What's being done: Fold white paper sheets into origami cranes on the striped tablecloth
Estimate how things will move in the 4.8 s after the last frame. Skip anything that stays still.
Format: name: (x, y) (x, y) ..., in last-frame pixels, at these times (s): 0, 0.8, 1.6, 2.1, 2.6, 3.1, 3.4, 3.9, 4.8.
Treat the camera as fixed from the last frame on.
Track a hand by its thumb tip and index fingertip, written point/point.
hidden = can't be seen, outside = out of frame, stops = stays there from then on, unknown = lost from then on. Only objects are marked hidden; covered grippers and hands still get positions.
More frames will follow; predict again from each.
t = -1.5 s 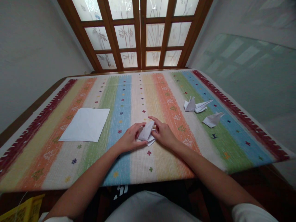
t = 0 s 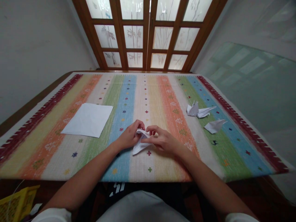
partly folded white origami paper: (142, 141) (147, 132) (150, 132) (149, 134) (151, 133) (148, 132) (146, 134) (147, 136) (149, 136)
left hand: (139, 134)/(143, 130) (144, 133)/(146, 134) (147, 140)/(146, 141) (148, 141)/(146, 141) (149, 138)/(148, 136) (146, 134)/(145, 133) (144, 132)/(143, 133) (140, 133)/(142, 133) (141, 135)/(141, 134)
right hand: (152, 140)/(142, 142) (148, 137)/(146, 132) (155, 131)/(153, 130) (155, 132)/(155, 132) (150, 135)/(151, 117) (152, 133)/(150, 115) (152, 131)/(148, 116) (154, 132)/(153, 133) (155, 131)/(154, 132)

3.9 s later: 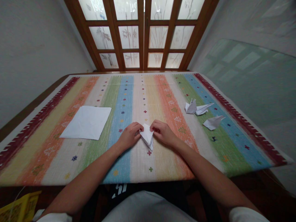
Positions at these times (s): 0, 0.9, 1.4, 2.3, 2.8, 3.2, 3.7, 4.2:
left hand: (139, 133)/(142, 133) (141, 135)/(141, 134) (139, 135)/(141, 136) (140, 135)/(141, 137) (140, 138)/(142, 138) (145, 139)/(146, 139) (148, 139)/(150, 136) (148, 139)/(150, 134)
right hand: (154, 132)/(152, 133) (154, 131)/(154, 132) (153, 133)/(151, 135) (154, 132)/(153, 134) (154, 132)/(151, 134) (155, 132)/(152, 135) (152, 135)/(153, 127) (152, 136)/(154, 130)

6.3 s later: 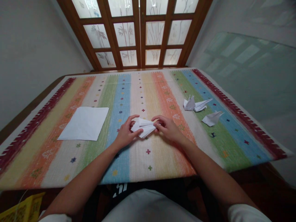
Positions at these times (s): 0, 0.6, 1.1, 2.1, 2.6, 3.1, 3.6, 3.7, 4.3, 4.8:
left hand: (142, 130)/(139, 117) (140, 131)/(142, 124) (142, 138)/(144, 129) (143, 137)/(145, 127) (147, 140)/(147, 125) (147, 141)/(146, 121) (148, 141)/(144, 120) (148, 141)/(144, 121) (146, 138)/(143, 118) (146, 139)/(144, 119)
right hand: (153, 124)/(151, 123) (151, 129)/(148, 128) (151, 133)/(147, 130) (153, 128)/(150, 126) (153, 127)/(151, 126) (152, 124)/(153, 121) (151, 127)/(148, 117) (150, 128)/(148, 116) (151, 129)/(156, 128) (152, 133)/(146, 134)

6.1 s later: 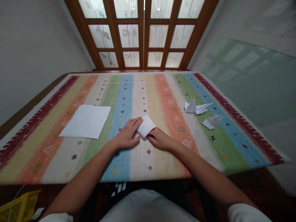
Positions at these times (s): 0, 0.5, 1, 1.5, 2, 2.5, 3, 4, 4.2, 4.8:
left hand: (138, 137)/(145, 120) (141, 137)/(145, 120) (144, 135)/(145, 121) (144, 133)/(146, 121) (142, 132)/(145, 121) (141, 132)/(145, 121) (140, 131)/(145, 120) (142, 131)/(140, 132) (139, 130)/(139, 132) (137, 133)/(142, 130)
right hand: (148, 137)/(142, 139) (146, 140)/(145, 140) (147, 135)/(144, 137) (147, 133)/(146, 137) (146, 135)/(144, 132) (149, 130)/(147, 128) (149, 129)/(151, 127) (152, 126)/(148, 122) (152, 126)/(148, 119) (152, 128)/(150, 125)

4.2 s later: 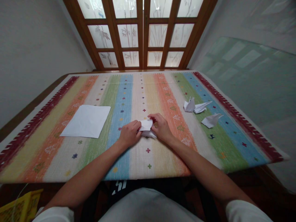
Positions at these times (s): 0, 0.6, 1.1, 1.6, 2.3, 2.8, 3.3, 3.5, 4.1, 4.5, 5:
partly folded white origami paper: (147, 128) (148, 131) (148, 134) (148, 132) (147, 135) (147, 131) (148, 132) (148, 133) (147, 134) (146, 133) (149, 134)
left hand: (139, 129)/(139, 131) (137, 132)/(142, 129) (143, 127)/(141, 130) (144, 126)/(141, 128) (145, 131)/(146, 128) (139, 129)/(145, 123) (143, 134)/(147, 124) (144, 135)/(147, 124) (147, 138)/(148, 129) (138, 132)/(145, 129) (141, 136)/(145, 129)
right hand: (151, 125)/(147, 119) (152, 127)/(149, 124) (149, 128)/(147, 125) (150, 128)/(149, 128) (147, 130)/(148, 132) (149, 130)/(148, 129) (147, 133)/(147, 132) (149, 134)/(148, 134) (153, 138)/(151, 136) (154, 131)/(152, 133) (155, 129)/(152, 132)

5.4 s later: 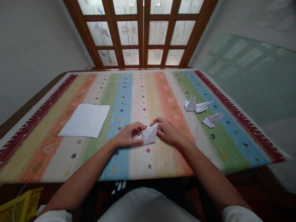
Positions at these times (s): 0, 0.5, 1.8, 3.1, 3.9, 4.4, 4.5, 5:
partly folded white origami paper: (149, 134) (149, 132) (149, 129) (150, 130) (147, 129) stops
left hand: (145, 143)/(146, 132) (144, 140)/(145, 127) (143, 135)/(144, 128) (145, 137)/(145, 128) (144, 134)/(141, 128) (143, 135)/(143, 127) (144, 135)/(143, 128) (145, 135)/(141, 128)
right hand: (155, 129)/(150, 130) (152, 134)/(143, 128) (150, 127)/(145, 124) (152, 128)/(147, 127) (152, 131)/(153, 127) (153, 128)/(154, 130) (153, 128)/(154, 129) (153, 126)/(156, 127)

